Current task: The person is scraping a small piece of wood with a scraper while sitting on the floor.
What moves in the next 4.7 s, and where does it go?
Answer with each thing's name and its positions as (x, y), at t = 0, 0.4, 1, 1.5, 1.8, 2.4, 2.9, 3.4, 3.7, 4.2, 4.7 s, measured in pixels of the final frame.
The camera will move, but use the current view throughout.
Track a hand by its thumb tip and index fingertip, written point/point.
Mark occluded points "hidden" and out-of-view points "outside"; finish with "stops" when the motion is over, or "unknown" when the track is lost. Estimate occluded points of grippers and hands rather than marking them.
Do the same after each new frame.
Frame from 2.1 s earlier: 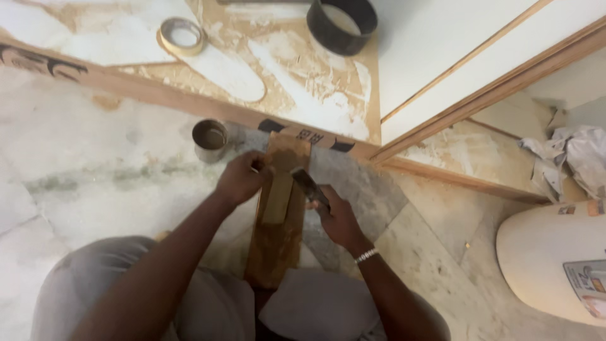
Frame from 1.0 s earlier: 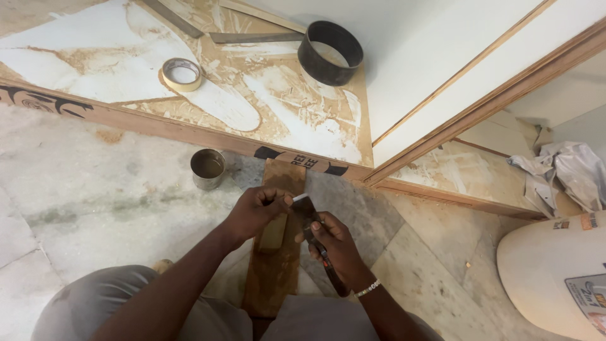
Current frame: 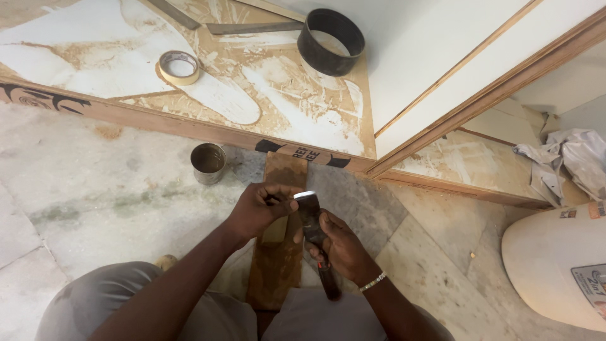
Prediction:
wide chisel with dark handle: (317, 242) (317, 241) (317, 245) (337, 234) (335, 243) (336, 222) (331, 214) (333, 217) (338, 245) (344, 248) (337, 244)
left hand: (296, 206)/(302, 195) (293, 207)/(302, 195) (296, 210)/(295, 193) (278, 234)/(281, 215) (285, 269)/(288, 234) (282, 264)/(289, 234) (283, 261)/(289, 237) (286, 246)/(283, 210) (294, 270)/(286, 243) (299, 286)/(293, 242) (287, 289)/(289, 239)
right hand: (326, 213)/(303, 215) (323, 213)/(301, 217) (314, 219)/(294, 224) (302, 238)/(298, 222) (299, 242)/(289, 228) (299, 223)/(296, 213) (293, 211)/(292, 201) (295, 215)/(290, 202) (300, 255)/(292, 240) (303, 254)/(292, 236) (298, 247)/(291, 231)

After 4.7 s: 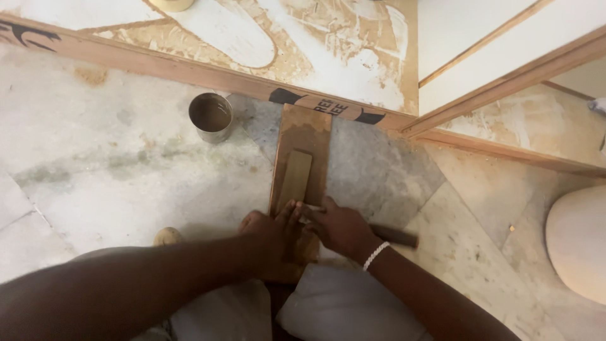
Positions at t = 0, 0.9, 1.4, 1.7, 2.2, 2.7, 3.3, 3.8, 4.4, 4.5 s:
wide chisel with dark handle: (358, 227) (350, 189) (352, 173) (357, 220) (348, 215) (355, 180) (356, 205) (354, 201) (353, 223) (357, 207)
left hand: (297, 281)/(300, 219) (288, 230)/(287, 176) (293, 212)/(295, 160) (308, 255)/(301, 206) (304, 247)/(292, 205) (309, 212)/(298, 164) (309, 242)/(300, 187) (279, 238)/(299, 196) (280, 277)/(295, 231) (290, 256)/(301, 215)
right hand: (310, 229)/(303, 208) (307, 186)/(304, 174) (313, 173)/(309, 160) (312, 217)/(304, 201) (305, 218)/(296, 199) (313, 175)/(311, 159) (311, 200)/(315, 190) (309, 199)/(308, 182) (308, 225)/(302, 207) (309, 203)/(305, 188)

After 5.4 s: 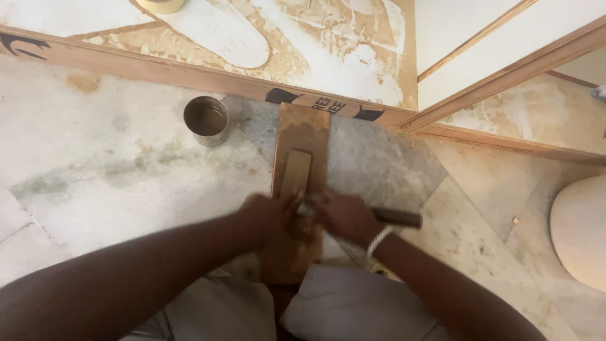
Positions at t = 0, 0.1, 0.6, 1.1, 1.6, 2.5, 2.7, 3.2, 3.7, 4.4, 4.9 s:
wide chisel with dark handle: (361, 213) (362, 191) (380, 258) (340, 242) (359, 234) (334, 257) (332, 267) (333, 271) (335, 272) (339, 243) (328, 236)
left hand: (290, 229)/(301, 188) (303, 215)/(301, 164) (290, 270)/(298, 239) (328, 176)/(318, 195) (319, 179)/(319, 179) (319, 193)/(352, 184) (315, 211)/(361, 193) (313, 229)/(361, 198) (317, 242)/(365, 195) (332, 204)/(326, 205) (319, 196)/(321, 184)
right hand: (312, 223)/(308, 205) (316, 185)/(318, 172) (326, 266)/(314, 239) (327, 209)/(318, 221) (361, 202)/(346, 209) (339, 227)/(319, 241) (339, 231)/(319, 252) (340, 238)/(320, 258) (343, 239)/(322, 260) (333, 220)/(321, 213) (326, 215)/(309, 217)

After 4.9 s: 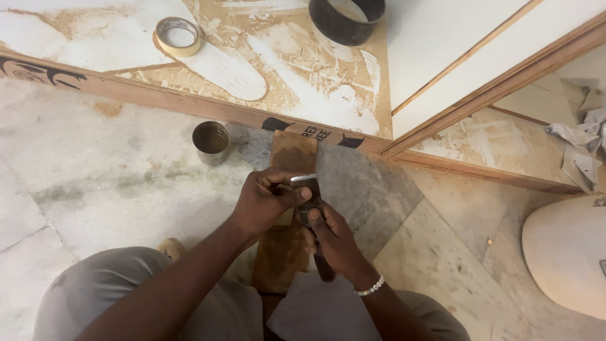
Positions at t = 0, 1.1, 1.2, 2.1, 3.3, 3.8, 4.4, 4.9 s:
wide chisel with dark handle: (314, 227) (320, 229) (320, 229) (320, 225) (340, 225) stops
left hand: (306, 193)/(309, 184) (306, 194)/(304, 177) (306, 192)/(305, 173) (309, 193)/(305, 180) (303, 180)/(305, 176) (302, 179)/(303, 182) (300, 169)/(298, 182) (304, 182)/(296, 184)
right hand: (313, 210)/(299, 215) (319, 208)/(303, 208) (318, 209)/(303, 208) (325, 209)/(306, 205) (305, 217)/(321, 179) stops

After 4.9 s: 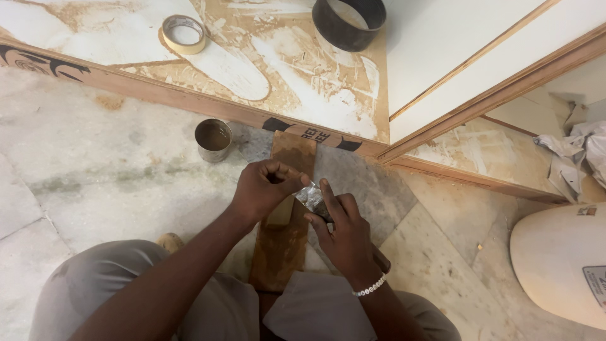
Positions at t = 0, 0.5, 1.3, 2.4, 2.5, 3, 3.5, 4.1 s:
wide chisel with dark handle: (341, 224) (343, 222) (339, 222) (345, 196) (343, 217) (333, 220) (324, 212) (330, 198)
left hand: (305, 182)/(297, 184) (302, 176)/(289, 187) (298, 247)/(295, 207) (305, 219)/(298, 178) (296, 246)/(294, 202) (265, 247)/(274, 205) (275, 247)/(281, 207) (283, 239)/(293, 187)
right hand: (306, 218)/(323, 180) (310, 216)/(327, 179) (305, 226)/(295, 206) (307, 194)/(306, 183) (314, 212)/(305, 195) (304, 221)/(298, 201) (299, 217)/(285, 200) (298, 195)/(305, 182)

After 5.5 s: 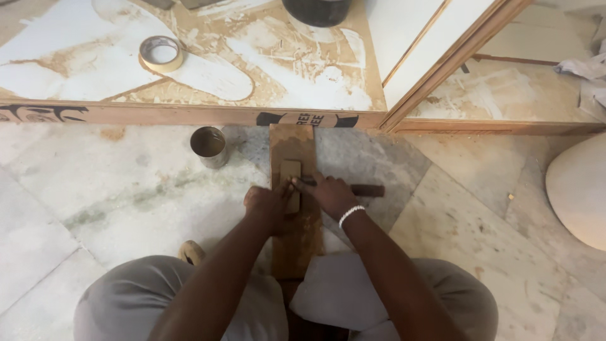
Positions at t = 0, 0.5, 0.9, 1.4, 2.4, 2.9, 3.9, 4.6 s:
wide chisel with dark handle: (336, 188) (331, 186) (331, 189) (332, 184) (333, 184) (327, 198) (342, 188) (344, 176)
left hand: (292, 230)/(293, 198) (296, 228)/(284, 181) (296, 221)/(284, 185) (298, 225)/(286, 182) (285, 212)/(289, 183) (292, 218)/(302, 193) (310, 216)/(295, 178) (313, 206)/(298, 168)
right hand: (318, 189)/(292, 181) (314, 191)/(286, 177) (319, 198)/(288, 182) (313, 189)/(290, 178) (296, 184)/(301, 170) (289, 192)/(301, 181) (319, 187)/(296, 174) (318, 175)/(298, 165)

